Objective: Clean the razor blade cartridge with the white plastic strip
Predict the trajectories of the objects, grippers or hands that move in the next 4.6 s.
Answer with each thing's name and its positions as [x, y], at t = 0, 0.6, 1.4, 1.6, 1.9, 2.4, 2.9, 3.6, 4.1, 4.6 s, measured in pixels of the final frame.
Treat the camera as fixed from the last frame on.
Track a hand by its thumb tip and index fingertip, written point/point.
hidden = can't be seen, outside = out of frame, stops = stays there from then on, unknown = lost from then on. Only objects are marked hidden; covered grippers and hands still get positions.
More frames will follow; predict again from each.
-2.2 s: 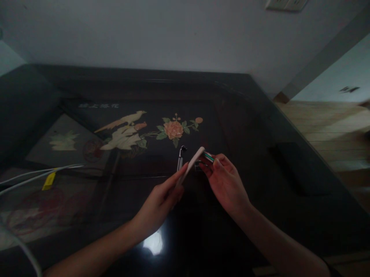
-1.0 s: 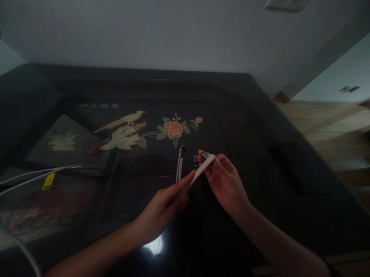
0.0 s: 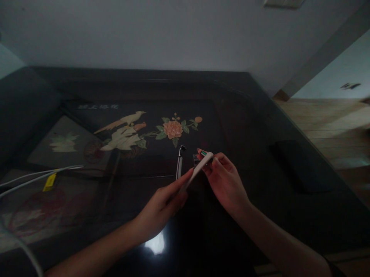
white plastic strip: [198, 168] [190, 163] [192, 164] [191, 163] [199, 169] [191, 163] [200, 169] [192, 163] [200, 169] [192, 163]
left hand: [185, 193]/[191, 171] [181, 185]/[182, 165] [182, 186]/[185, 166] [181, 185]/[184, 165] [185, 193]/[192, 171] [182, 186]/[185, 166] [185, 194]/[192, 171] [182, 186]/[185, 165] [187, 194]/[193, 170] [182, 186]/[184, 166]

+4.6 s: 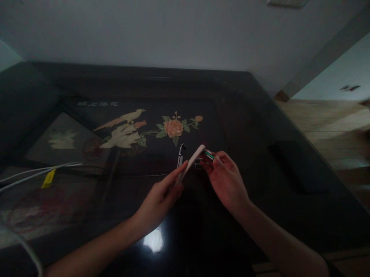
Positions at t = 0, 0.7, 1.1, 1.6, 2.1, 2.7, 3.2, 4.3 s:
white plastic strip: [192, 162] [176, 156] [187, 168] [182, 165] [179, 165] [181, 173] [183, 172] [185, 177]
razor blade cartridge: [209, 155] [191, 170] [181, 183] [178, 180] [180, 182] [181, 187] stops
left hand: [182, 184]/[185, 164] [177, 176]/[178, 165] [180, 187]/[183, 180] [180, 184]/[181, 178] [181, 186]/[180, 180] [183, 190]/[181, 186] [181, 187]/[182, 185] [181, 186]/[181, 186]
right hand: [213, 157]/[218, 162] [196, 168]/[196, 166] [182, 183]/[184, 175] [182, 183]/[185, 177] [185, 183]/[191, 176] [185, 189]/[181, 176] stops

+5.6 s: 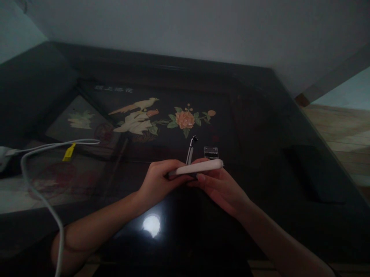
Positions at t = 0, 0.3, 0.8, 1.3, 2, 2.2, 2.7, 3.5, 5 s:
white plastic strip: [195, 168] [197, 169] [196, 168] [191, 158] [197, 152] [199, 155] [200, 156] [202, 158] [208, 163]
razor blade cartridge: [194, 175] [194, 176] [193, 175] [194, 172] [219, 151] [221, 149] [222, 149] [222, 149] [218, 148]
left hand: [191, 173]/[190, 173] [191, 173]/[190, 174] [191, 173]/[190, 172] [191, 174]/[190, 165] [193, 172]/[196, 173] [194, 175]/[195, 158] [191, 176]/[197, 156] [191, 177]/[198, 156] [193, 181]/[203, 159]
right hand: [198, 177]/[196, 165] [197, 177]/[195, 165] [197, 177]/[195, 165] [199, 173]/[197, 164] [226, 154]/[223, 146] [226, 152]/[224, 146] [225, 152]/[224, 147] [226, 153]/[226, 148] [223, 154]/[225, 146]

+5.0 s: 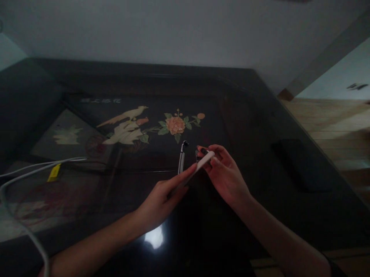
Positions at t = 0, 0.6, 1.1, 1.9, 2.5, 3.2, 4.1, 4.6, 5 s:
white plastic strip: [198, 167] [191, 161] [193, 162] [191, 160] [199, 168] [191, 160] [195, 163] [194, 163] [203, 169]
left hand: [185, 187]/[193, 164] [182, 180]/[188, 158] [185, 184]/[190, 162] [183, 180]/[188, 158] [187, 190]/[196, 166] [182, 180]/[187, 158] [184, 185]/[191, 162] [185, 185]/[190, 161] [187, 194]/[197, 168]

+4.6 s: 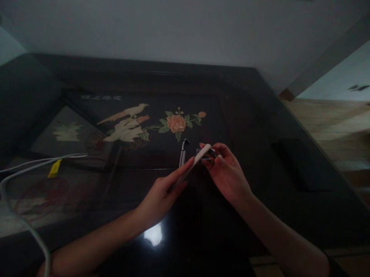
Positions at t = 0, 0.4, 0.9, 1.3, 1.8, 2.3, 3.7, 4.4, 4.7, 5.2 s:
white plastic strip: [195, 161] [204, 167] [197, 160] [197, 161] [204, 167] [197, 160] [194, 157] [203, 167] [200, 163] [194, 157]
left hand: [185, 182]/[191, 159] [188, 191]/[198, 165] [184, 181]/[192, 159] [184, 183]/[192, 159] [188, 189]/[198, 165] [184, 181]/[192, 158] [183, 178]/[189, 156] [188, 188]/[199, 165] [185, 183]/[195, 161] [183, 179]/[189, 157]

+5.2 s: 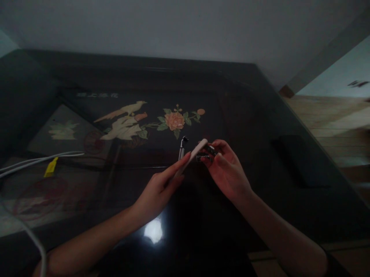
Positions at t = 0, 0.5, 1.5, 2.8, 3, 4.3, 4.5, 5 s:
white plastic strip: [193, 155] [202, 165] [195, 158] [195, 158] [197, 160] [194, 157] [195, 158] [201, 163]
left hand: [182, 177]/[188, 155] [188, 188]/[199, 163] [184, 179]/[190, 156] [183, 180]/[191, 157] [185, 183]/[193, 158] [184, 179]/[189, 156] [184, 181]/[191, 157] [186, 185]/[194, 162]

